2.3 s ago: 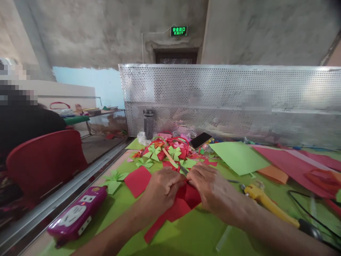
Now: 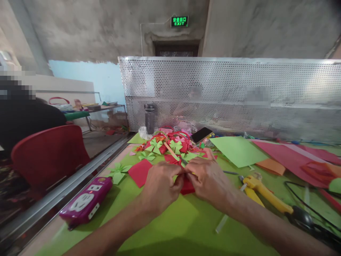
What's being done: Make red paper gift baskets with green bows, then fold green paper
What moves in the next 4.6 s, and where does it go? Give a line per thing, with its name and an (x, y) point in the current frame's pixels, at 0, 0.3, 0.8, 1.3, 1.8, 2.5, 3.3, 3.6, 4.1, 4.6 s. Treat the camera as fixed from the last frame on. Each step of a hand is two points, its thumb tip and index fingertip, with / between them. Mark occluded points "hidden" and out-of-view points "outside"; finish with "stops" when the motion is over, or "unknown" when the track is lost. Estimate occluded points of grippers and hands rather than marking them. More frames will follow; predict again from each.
red folded paper basket: (186, 183) (187, 183) (185, 186) (183, 188) (179, 190) (180, 185) (180, 169) (171, 153) (179, 155) (181, 158)
left hand: (178, 176)/(186, 183) (178, 177)/(185, 184) (179, 172)/(183, 183) (178, 174)/(184, 183) (181, 172)/(181, 185) (183, 171)/(185, 166) (175, 161)/(172, 158) (164, 151)/(167, 150) (172, 159)/(172, 158) (176, 161)/(176, 152)
right hand: (189, 172)/(190, 182) (193, 172)/(191, 181) (195, 169)/(190, 177) (192, 175)/(191, 184) (188, 172)/(193, 183) (191, 158)/(190, 167) (198, 148)/(191, 141) (184, 171)/(188, 141) (186, 158)/(188, 143) (191, 151)/(185, 153)

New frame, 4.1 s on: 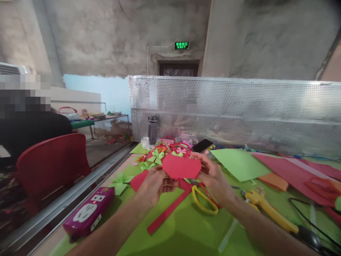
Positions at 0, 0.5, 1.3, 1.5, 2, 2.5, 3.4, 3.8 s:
red folded paper basket: (181, 166) (183, 169) (186, 169) (186, 167) (185, 170) (184, 179) (186, 193) (180, 204)
left hand: (174, 170)/(174, 169) (179, 173)/(179, 163) (172, 162)/(169, 156) (169, 160)/(169, 153) (175, 163)/(171, 157) (178, 173)/(179, 167) (185, 185)/(190, 178) unknown
right hand: (188, 170)/(189, 155) (192, 162)/(187, 164) (191, 164)/(185, 165) (190, 164)/(183, 165) (190, 168)/(185, 171) (187, 174)/(191, 183) (191, 178)/(189, 183) (186, 184)/(186, 191)

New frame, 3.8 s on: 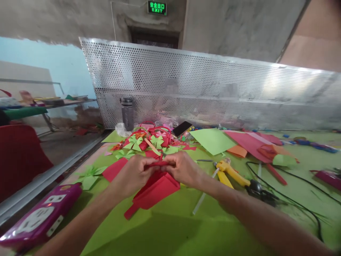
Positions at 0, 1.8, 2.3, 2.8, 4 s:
red folded paper basket: (158, 186) (159, 174) (150, 174) (150, 182) (151, 182)
yellow hot glue gun: (228, 169) (217, 137) (191, 162) (185, 181) (185, 188)
right hand: (163, 166)/(164, 173) (213, 148)/(214, 144) (188, 178)/(188, 179) (188, 192)/(184, 186) (193, 195)/(190, 196)

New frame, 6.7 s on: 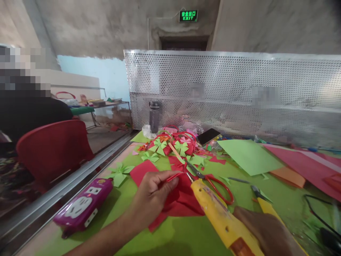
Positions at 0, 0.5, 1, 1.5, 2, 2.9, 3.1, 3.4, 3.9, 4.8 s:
red folded paper basket: (180, 197) (183, 194) (175, 181) (164, 168) (153, 168) (177, 229) (173, 228) (171, 233) (180, 222) (184, 227)
yellow hot glue gun: (222, 217) (250, 176) (263, 197) (271, 205) stops
long red paper strip: (157, 223) (157, 223) (157, 223) (167, 216) (179, 201) (213, 159) (214, 163) (233, 172) (224, 155) (278, 158)
left hand: (183, 179)/(186, 191) (185, 177)/(186, 183) (174, 167)/(175, 166) (160, 156)/(162, 152) (153, 152)/(149, 152) (192, 201)/(196, 201) (188, 196)/(193, 202) (171, 192)/(195, 207) (189, 191)/(185, 201) (191, 194)/(194, 196)
right hand: (233, 223)/(238, 239) (251, 188)/(253, 168) (268, 197)/(263, 187) (193, 203)/(189, 206) (192, 184)/(188, 190) (210, 158)/(205, 162) (202, 189)/(190, 170) (203, 209)/(193, 190) (199, 173)/(200, 177) (207, 184)/(202, 177)

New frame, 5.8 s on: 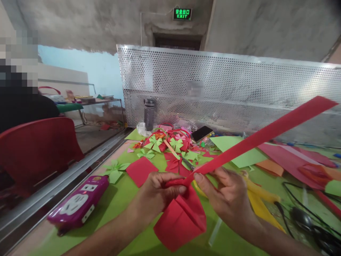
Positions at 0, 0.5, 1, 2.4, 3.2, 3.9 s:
red folded paper basket: (180, 215) (179, 215) (179, 214) (185, 204) stops
long red paper strip: (258, 138) (263, 144) (262, 145) (266, 204) (267, 200) (268, 186)
left hand: (192, 189)/(190, 188) (190, 187)/(191, 186) (188, 186)/(188, 189) (184, 186)/(189, 191) stops
right hand: (196, 175)/(199, 183) (195, 176)/(195, 181) (196, 176)/(194, 182) (186, 185)/(190, 190) (182, 188)/(184, 191) (183, 185)/(187, 189)

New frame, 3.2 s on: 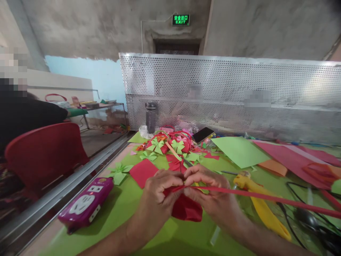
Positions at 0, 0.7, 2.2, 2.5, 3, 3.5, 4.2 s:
long red paper strip: (264, 197) (265, 183) (179, 161) (185, 149) (183, 165) (183, 166) (183, 160)
left hand: (187, 185)/(190, 189) (185, 184)/(190, 189) (186, 185)/(188, 191) (184, 181)/(185, 186) (183, 183)/(187, 189) (181, 183)/(186, 190) (180, 185)/(189, 192)
right hand: (183, 187)/(185, 190) (184, 185)/(187, 188) (185, 178)/(193, 185) (189, 181)/(188, 184) (190, 183)/(186, 187) (190, 185)/(186, 191) (195, 187)/(187, 194)

